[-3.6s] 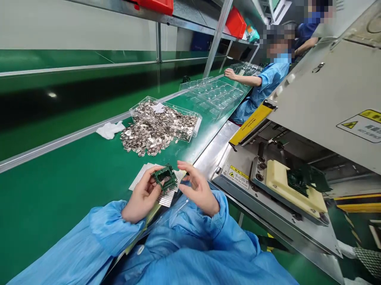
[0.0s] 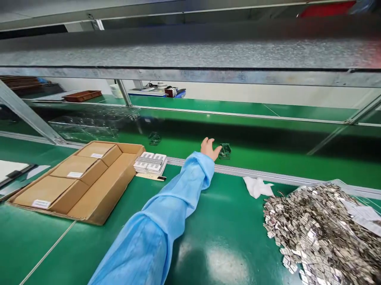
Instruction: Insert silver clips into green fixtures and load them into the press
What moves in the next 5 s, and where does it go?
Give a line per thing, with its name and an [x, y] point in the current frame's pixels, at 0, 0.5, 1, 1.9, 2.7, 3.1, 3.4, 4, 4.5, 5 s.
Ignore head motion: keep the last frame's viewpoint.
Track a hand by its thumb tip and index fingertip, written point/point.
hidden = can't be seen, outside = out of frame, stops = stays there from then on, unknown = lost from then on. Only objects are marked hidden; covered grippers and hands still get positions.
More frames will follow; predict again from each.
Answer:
green plastic fixture: [155, 139] [180, 156] [222, 185] outside outside outside outside outside outside outside

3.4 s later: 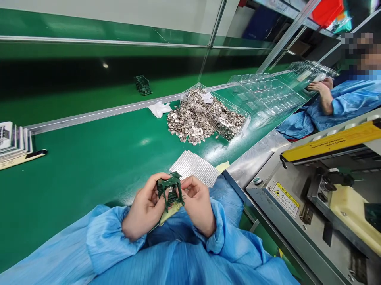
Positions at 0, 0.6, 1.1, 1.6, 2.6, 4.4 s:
green plastic fixture: [375, 215] [375, 215] [375, 215] [375, 215] [375, 215] outside
green plastic fixture: [170, 190] [185, 200] [201, 172] [204, 163] [206, 169] [262, 203]
left hand: [171, 190]/[169, 179] [190, 201]/[186, 187] [209, 180]/[202, 165] [211, 168]/[204, 157] [207, 173]/[206, 161] [274, 211]/[271, 189]
right hand: [174, 187]/[182, 191] [195, 201]/[200, 204] [219, 190]/[212, 191] [211, 188]/[204, 196] [208, 169]/[207, 173] outside

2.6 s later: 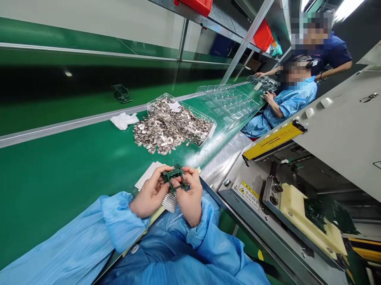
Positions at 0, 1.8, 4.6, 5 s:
green plastic fixture: [317, 213] [370, 235] [84, 98] [84, 98]
green plastic fixture: [175, 178] outside hidden hidden
left hand: [173, 184]/[173, 170] [237, 210]/[234, 188] unknown
right hand: [174, 179]/[174, 183] [340, 231]/[339, 215] [188, 150]/[187, 151] [192, 148]/[188, 148]

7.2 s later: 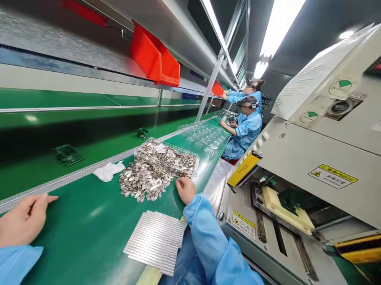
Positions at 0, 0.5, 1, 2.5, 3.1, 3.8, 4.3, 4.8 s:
right hand: [176, 182]/[174, 184] [177, 181]/[174, 183] [176, 181]/[174, 183] [176, 186]/[174, 183] [177, 187]/[176, 185] [176, 186]/[175, 185] [176, 190]/[177, 185] [174, 196]/[173, 189]

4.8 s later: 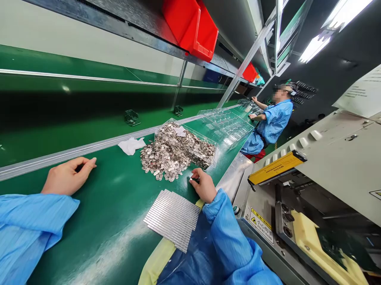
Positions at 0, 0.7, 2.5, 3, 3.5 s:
right hand: [191, 181]/[191, 174] [191, 179]/[190, 175] [167, 159]/[166, 156] [173, 155]/[170, 156] [177, 152]/[175, 152]

